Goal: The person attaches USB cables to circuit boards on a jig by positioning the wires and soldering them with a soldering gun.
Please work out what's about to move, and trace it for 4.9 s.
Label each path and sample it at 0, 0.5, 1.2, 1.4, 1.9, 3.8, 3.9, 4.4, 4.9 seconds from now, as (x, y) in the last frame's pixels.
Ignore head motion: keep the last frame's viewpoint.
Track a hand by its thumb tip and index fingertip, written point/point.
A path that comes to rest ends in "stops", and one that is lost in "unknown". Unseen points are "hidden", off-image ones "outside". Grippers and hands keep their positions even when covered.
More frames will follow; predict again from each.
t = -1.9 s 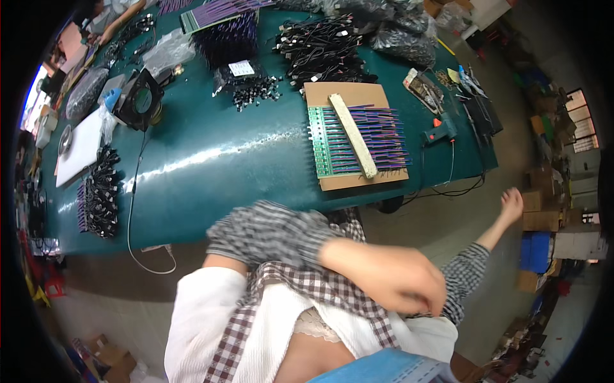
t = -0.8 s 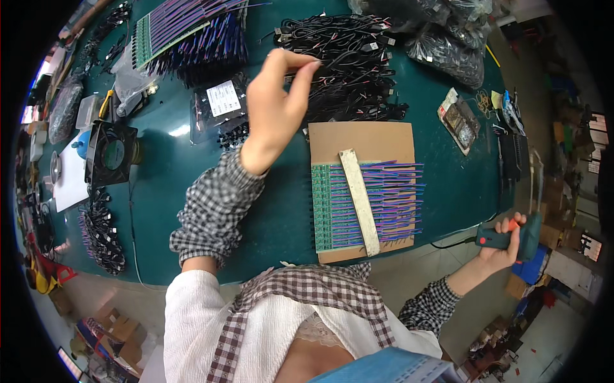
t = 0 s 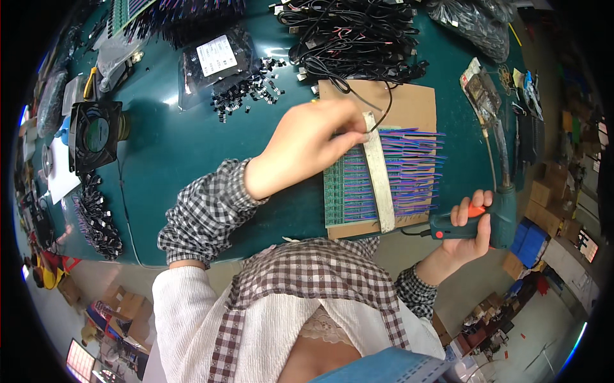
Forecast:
green soldering gun: (497, 215) (463, 133) (485, 189) (441, 194) (463, 176) (468, 229) (473, 235) (448, 229) (439, 229)
black USB cable: (349, 92) (335, 152) (361, 187) (368, 197) (386, 224) (302, 207) (302, 188) (302, 134) (316, 136)
left hand: (357, 137)/(358, 125) (394, 109)/(392, 109) (362, 164)/(359, 160) (368, 182)/(365, 177) (373, 202)/(377, 193) (351, 199)/(349, 189) (320, 165)/(317, 161) (316, 138)/(316, 133) (329, 138)/(324, 133)
right hand: (485, 218)/(486, 197) (412, 115)/(436, 92) (405, 176)/(433, 156) (373, 181)/(388, 166) (397, 187)/(423, 161) (405, 219)/(432, 203) (449, 255)/(449, 217) (430, 253)/(425, 210) (417, 242)/(413, 207)

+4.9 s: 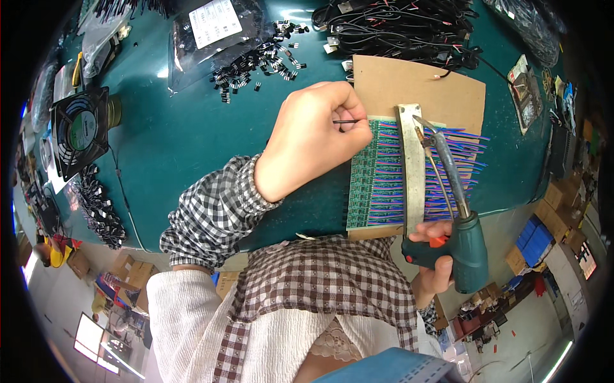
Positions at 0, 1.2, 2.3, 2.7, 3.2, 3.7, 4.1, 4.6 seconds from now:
green soldering gun: (465, 241) (462, 238) (446, 230) (445, 228) (443, 228) (444, 228) (449, 231) (450, 235)
black USB cable: (344, 122) (264, 131) stops
left hand: (360, 126)/(355, 119) (346, 136)/(362, 126) (342, 139)/(360, 127) stops
right hand: (445, 262)/(444, 216) (443, 262)/(433, 220) (423, 250)/(414, 229) (422, 249)/(413, 229) (419, 248)/(412, 226) (422, 248)/(411, 229) (429, 250)/(416, 221) (432, 255)/(423, 215)

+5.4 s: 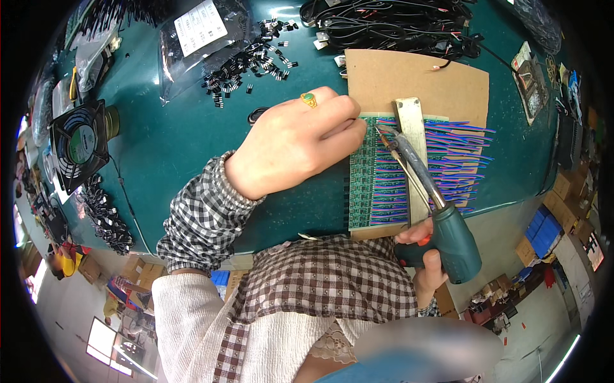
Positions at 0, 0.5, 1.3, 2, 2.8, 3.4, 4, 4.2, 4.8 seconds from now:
green soldering gun: (452, 233) (451, 232) (448, 231) (448, 234) (504, 250) (504, 239) (480, 234) (489, 237) (500, 230)
black USB cable: (257, 116) (258, 112) (259, 112) (258, 113) (267, 112) (273, 111) stops
black USB cable: hidden hidden hidden hidden (521, 73) (353, 229) (355, 222) (343, 219) (251, 201)
left hand: (339, 138)/(354, 127) (338, 141)/(353, 128) (337, 142)/(355, 128) (337, 142)/(354, 128) (518, 74)/(518, 57) (414, 235)/(426, 227) (387, 235)/(394, 231) (386, 225)/(392, 219) (358, 226)/(379, 222)
right hand: (431, 254)/(417, 228) (430, 253)/(417, 229) (424, 253)/(416, 228) (427, 255)/(417, 230) (506, 271)/(495, 233) (445, 241)/(472, 208) (412, 226)/(435, 202) (424, 232)/(455, 212) (446, 219)/(479, 201)

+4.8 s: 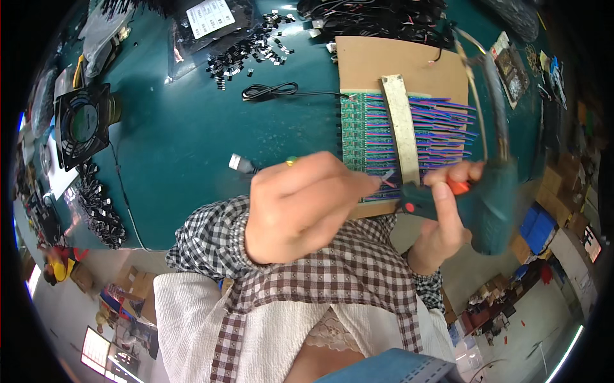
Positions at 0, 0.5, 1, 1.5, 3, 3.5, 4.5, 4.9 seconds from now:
green soldering gun: (491, 193) (466, 221) (440, 215) stops
black USB cable: (248, 168) (252, 130) (251, 128) (252, 129) (252, 129) (254, 131) (252, 131) (257, 131)
left hand: (350, 193)/(370, 184) (336, 127)/(346, 118) (338, 125)/(346, 115) (339, 126)/(345, 114) (337, 125)/(345, 112) (337, 131)/(348, 116) (340, 118)/(341, 113) (341, 116)/(340, 114)
right hand: (436, 188)/(467, 168) (449, 246)/(442, 202) (417, 231)/(407, 209) (411, 226)/(403, 210) (422, 227)/(410, 200) (416, 229)/(406, 207) (424, 229)/(410, 211) (418, 230)/(406, 214)

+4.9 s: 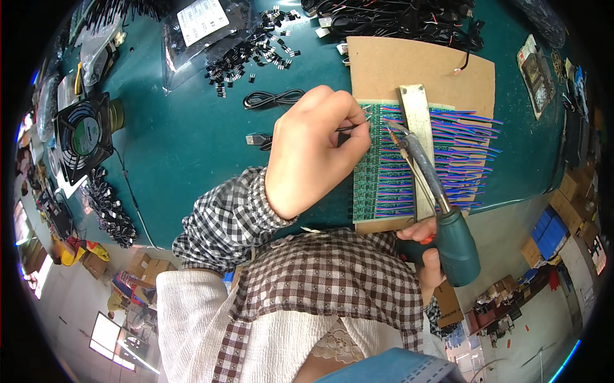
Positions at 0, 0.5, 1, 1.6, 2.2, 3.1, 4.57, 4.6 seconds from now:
green soldering gun: (454, 237) (445, 236) (443, 234) (446, 236) (442, 235) (447, 239) (491, 233) (491, 231)
black USB cable: (264, 142) (266, 142) (266, 140) (267, 140) (267, 140) (267, 139) (249, 138) (248, 138)
left hand: (356, 125)/(354, 124) (357, 126)/(356, 124) (357, 127)/(355, 125) (356, 130)/(355, 127) (355, 126)/(357, 125) (356, 126)/(357, 125) (313, 144)/(350, 116) (313, 146)/(350, 117)
right hand: (429, 251)/(419, 229) (411, 254)/(420, 224) (407, 251)/(416, 224) (408, 251)/(415, 230) (403, 250)/(415, 225) (408, 253)/(419, 230) (489, 254)/(476, 216) (490, 253)/(476, 216)

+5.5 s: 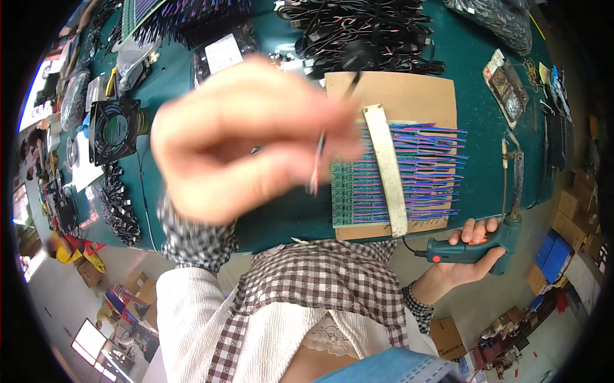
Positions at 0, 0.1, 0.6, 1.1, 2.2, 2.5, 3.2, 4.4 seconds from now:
green soldering gun: (499, 239) (496, 235) (448, 196) (456, 193) (449, 213) (437, 221) (434, 243) (436, 208)
black USB cable: (355, 69) (294, 124) (329, 200) (329, 214) (334, 203) (326, 216) (324, 145) (327, 214)
left hand: (296, 182)/(362, 97) (324, 211)/(346, 183) (370, 211)/(370, 199) (366, 217)/(368, 208) (356, 207)/(361, 197) (352, 207)/(357, 200) (337, 147)/(338, 142) (353, 210)/(355, 202)
right hand: (504, 254)/(491, 224) (500, 250)/(484, 217) (381, 201)/(403, 177) (398, 199)/(426, 179) (389, 205)/(416, 193) (379, 214)/(400, 202) (410, 256)/(409, 227) (374, 208)/(390, 192)

